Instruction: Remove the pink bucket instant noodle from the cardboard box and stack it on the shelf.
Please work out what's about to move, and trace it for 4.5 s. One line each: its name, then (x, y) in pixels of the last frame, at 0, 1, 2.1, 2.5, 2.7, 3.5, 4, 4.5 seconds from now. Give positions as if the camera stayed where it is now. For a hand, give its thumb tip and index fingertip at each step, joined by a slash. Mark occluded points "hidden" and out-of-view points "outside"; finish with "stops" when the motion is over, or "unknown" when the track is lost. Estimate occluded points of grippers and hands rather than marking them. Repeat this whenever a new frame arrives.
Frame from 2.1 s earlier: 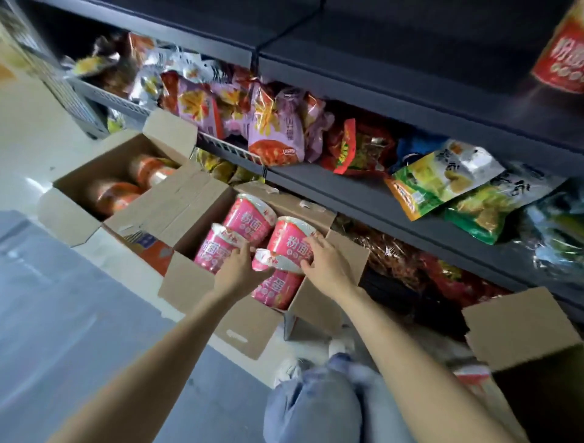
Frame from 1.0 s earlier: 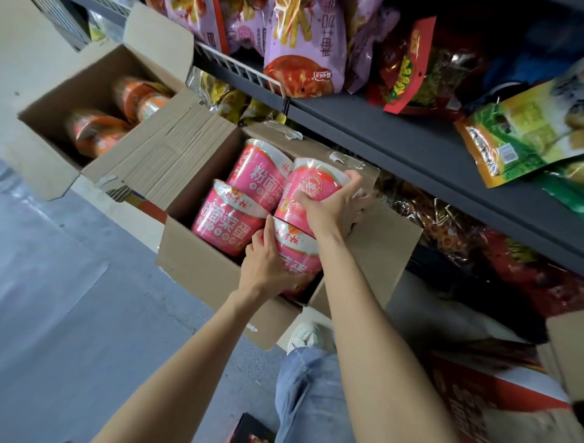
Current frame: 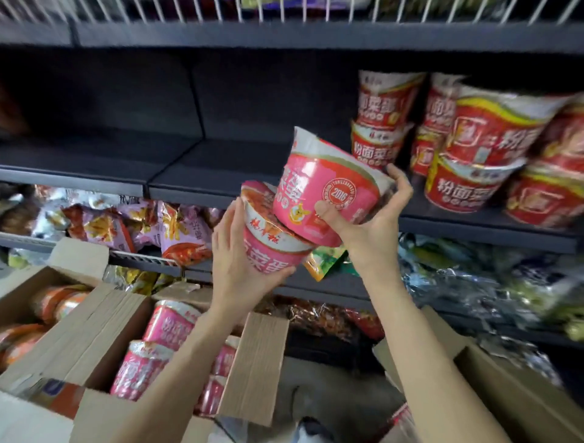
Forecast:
pink noodle bucket: (328, 190) (407, 118) hidden hidden hidden (409, 118) stops
pink noodle bucket: (269, 237) (372, 172) hidden hidden hidden (388, 175) stops
pink noodle bucket: (170, 324) (170, 324) (170, 324) (173, 313) (174, 314) (215, 196) (303, 115) (314, 105)
pink noodle bucket: (140, 370) hidden (156, 355) (154, 355) (155, 355) (201, 258) (298, 175) (304, 159)
left hand: (300, 260)/(240, 196) (390, 169)/(356, 143) (160, 362)/(128, 334) (173, 369)/(133, 335) (172, 366)/(134, 335) (225, 268)/(180, 218) (326, 180)/(275, 143) (292, 173)/(279, 145)
right hand: (321, 203)/(382, 167) (409, 153)/(423, 110) (183, 328)/(197, 313) (147, 324)/(191, 295) (151, 325)/(192, 293) (196, 222)/(258, 153) (281, 147)/(333, 69) (312, 170)/(304, 134)

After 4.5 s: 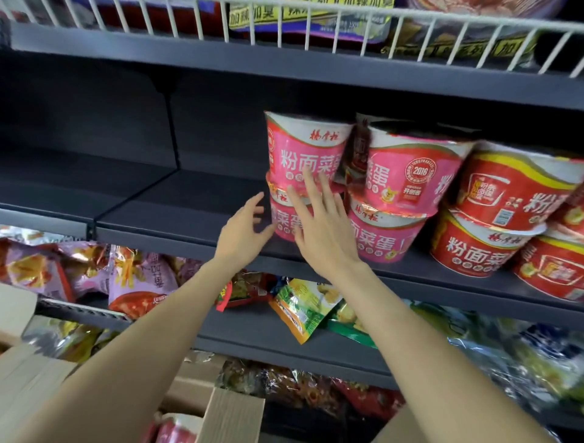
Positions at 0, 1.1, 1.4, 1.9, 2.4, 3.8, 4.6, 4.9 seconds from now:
pink noodle bucket: (306, 151) hidden hidden hidden hidden hidden (302, 75) (302, 75)
pink noodle bucket: hidden (131, 427) (131, 427) (131, 427) (116, 420) (167, 383) (261, 253) (324, 186)
pink noodle bucket: hidden outside outside outside outside outside (76, 289) (230, 211)
left hand: (275, 224)/(261, 190) (101, 436)/(107, 408) outside outside/(75, 435) outside/(83, 416) outside (55, 243)/(60, 236) (228, 194)/(230, 190)
right hand: (299, 223)/(292, 182) (167, 387)/(158, 385) outside/(113, 440) outside/(97, 431) (133, 423)/(85, 421) (173, 422)/(165, 358) (255, 327)/(260, 215) (328, 253)/(316, 153)

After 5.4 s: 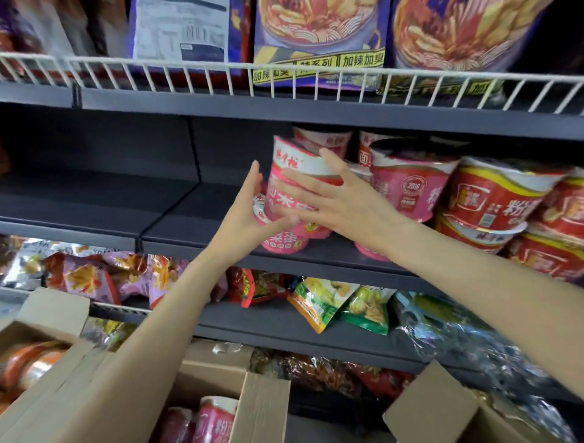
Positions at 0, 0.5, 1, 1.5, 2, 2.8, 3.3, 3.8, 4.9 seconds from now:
pink noodle bucket: (312, 187) (301, 176) (287, 170) (306, 173) (321, 170) stops
pink noodle bucket: (281, 230) (286, 228) (279, 223) (296, 230) (311, 223) stops
pink noodle bucket: (215, 421) (215, 421) (215, 421) (215, 421) (215, 421) (195, 436) (198, 438) (201, 440) (136, 400)
left hand: (295, 215)/(254, 161) (284, 210)/(270, 160) (278, 199)/(245, 176) (308, 220)/(260, 180) (243, 256)/(243, 241) outside/(148, 415) outside outside (127, 431)/(94, 389)
right hand: (336, 204)/(277, 198) (325, 205)/(280, 181) (313, 201)/(304, 181) (304, 220)/(324, 187) (313, 288)/(305, 265) (185, 428)/(201, 408) unknown

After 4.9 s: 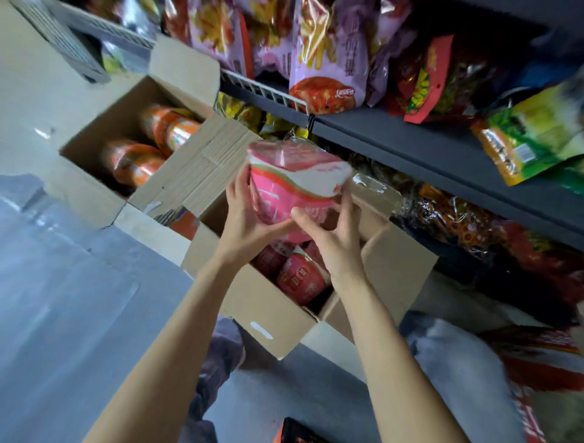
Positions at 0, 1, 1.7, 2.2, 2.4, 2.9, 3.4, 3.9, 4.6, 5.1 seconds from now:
pink noodle bucket: (297, 187) outside outside hidden hidden hidden hidden hidden outside outside
pink noodle bucket: (303, 276) (303, 276) (303, 276) (303, 276) (303, 276) (312, 268) (308, 241) (304, 246) (385, 114) hidden
open brown cardboard box: (297, 247) (297, 247) (297, 247) (297, 247) (298, 235) (308, 226) (308, 227) (306, 229) (328, 311) (328, 311)
left hand: (305, 217)/(255, 162) outside outside (259, 237)/(277, 211) (245, 270)/(254, 254) (279, 278)/(278, 277) (281, 279)/(280, 276) (281, 286)/(280, 278) (379, 209)/(296, 107) outside
right hand: (290, 209)/(337, 175) outside outside (329, 208)/(317, 203) (298, 252)/(293, 233) (311, 241)/(310, 239) (306, 251)/(312, 219) (311, 229)/(309, 230) (556, 44)/(506, 53) unknown

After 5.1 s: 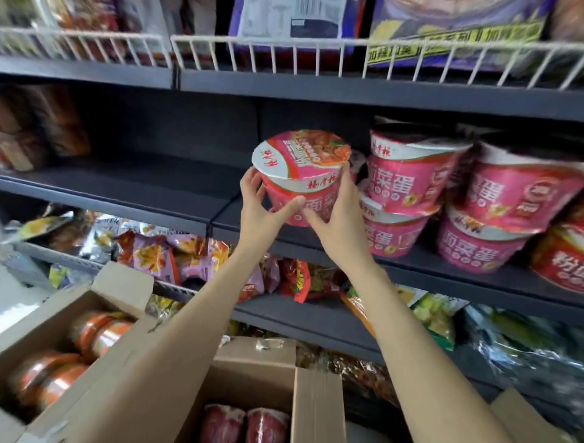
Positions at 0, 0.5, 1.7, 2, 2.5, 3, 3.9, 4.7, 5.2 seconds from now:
pink noodle bucket: (302, 175) (338, 138) hidden hidden hidden hidden hidden hidden hidden
pink noodle bucket: (222, 425) (222, 425) (222, 425) (222, 425) (221, 417) (212, 420) (215, 423) (214, 407) (197, 355)
open brown cardboard box: (251, 402) hidden (223, 416) (215, 415) (224, 410) (224, 412) (224, 414) (231, 419) outside
left hand: (302, 200)/(263, 166) (325, 147)/(310, 119) (156, 424)/(153, 399) (155, 422)/(155, 399) (155, 421)/(154, 401) (141, 422)/(139, 400) (151, 424)/(152, 402) (158, 419)/(155, 399) (193, 360)/(205, 351)
right hand: (302, 202)/(343, 158) (326, 191)/(331, 150) (215, 410)/(208, 411) (211, 425)/(205, 406) (218, 427)/(211, 414) (215, 425)/(217, 405) (224, 426)/(203, 414) (234, 409)/(201, 407) (248, 362)/(208, 345)

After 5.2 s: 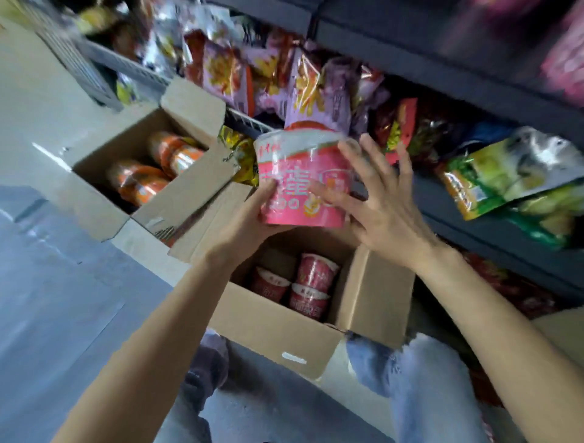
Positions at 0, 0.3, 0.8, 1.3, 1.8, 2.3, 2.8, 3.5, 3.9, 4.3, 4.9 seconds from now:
pink noodle bucket: (304, 178) (443, 2) outside outside stops
pink noodle bucket: (269, 285) (269, 285) (269, 285) (269, 285) (269, 285) (269, 285) (273, 275) (289, 227) (361, 91) outside outside
open brown cardboard box: (297, 279) (297, 279) (297, 279) (297, 279) (306, 259) (303, 256) (304, 253) (296, 272) stops
left hand: (290, 186)/(296, 183) (412, 114)/(327, 18) (527, 0)/outside (329, 127)/(338, 113) (236, 237)/(232, 217) (232, 238)/(230, 230) (232, 235)/(230, 229) (257, 218)/(240, 210) (371, 130)/(307, 69) outside (395, 66)/(399, 48)
right hand: (346, 204)/(316, 170) (424, 103)/(489, 8) (531, 24)/outside (389, 162)/(384, 140) (280, 254)/(279, 249) (281, 265)/(285, 268) (279, 290)/(284, 255) (294, 260)/(292, 201) (377, 177)/(402, 72) outside (483, 79)/(475, 59)

